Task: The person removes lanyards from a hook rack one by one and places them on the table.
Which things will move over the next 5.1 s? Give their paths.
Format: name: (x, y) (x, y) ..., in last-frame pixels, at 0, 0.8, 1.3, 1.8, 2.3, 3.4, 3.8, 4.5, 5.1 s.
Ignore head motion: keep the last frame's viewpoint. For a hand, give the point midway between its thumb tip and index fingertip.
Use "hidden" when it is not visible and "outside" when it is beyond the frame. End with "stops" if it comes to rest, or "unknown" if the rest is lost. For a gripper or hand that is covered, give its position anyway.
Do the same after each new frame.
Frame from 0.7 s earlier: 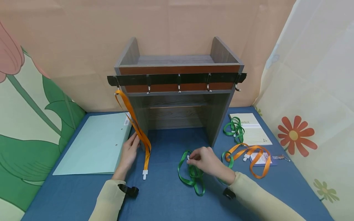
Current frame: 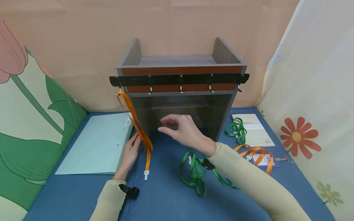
orange lanyard with white clip: (141, 131) (141, 131) (141, 131) (142, 133) (143, 134) (151, 130) (153, 121) (159, 129) (161, 144)
right hand: (158, 127) (135, 108) (126, 106) (125, 104) (128, 103) (138, 89) (143, 77) (149, 86) (153, 104)

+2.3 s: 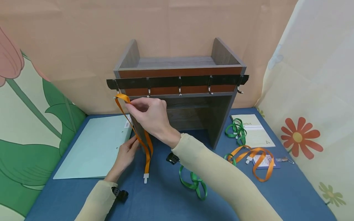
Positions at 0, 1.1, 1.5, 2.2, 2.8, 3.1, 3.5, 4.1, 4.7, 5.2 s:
orange lanyard with white clip: (142, 136) (150, 132) (151, 123) (158, 131) (160, 147) (162, 157) (164, 168) (161, 181) (159, 186) (160, 183)
right hand: (126, 105) (136, 92) (141, 79) (147, 88) (151, 107) (154, 118) (155, 132) (159, 151) (159, 166) (160, 166)

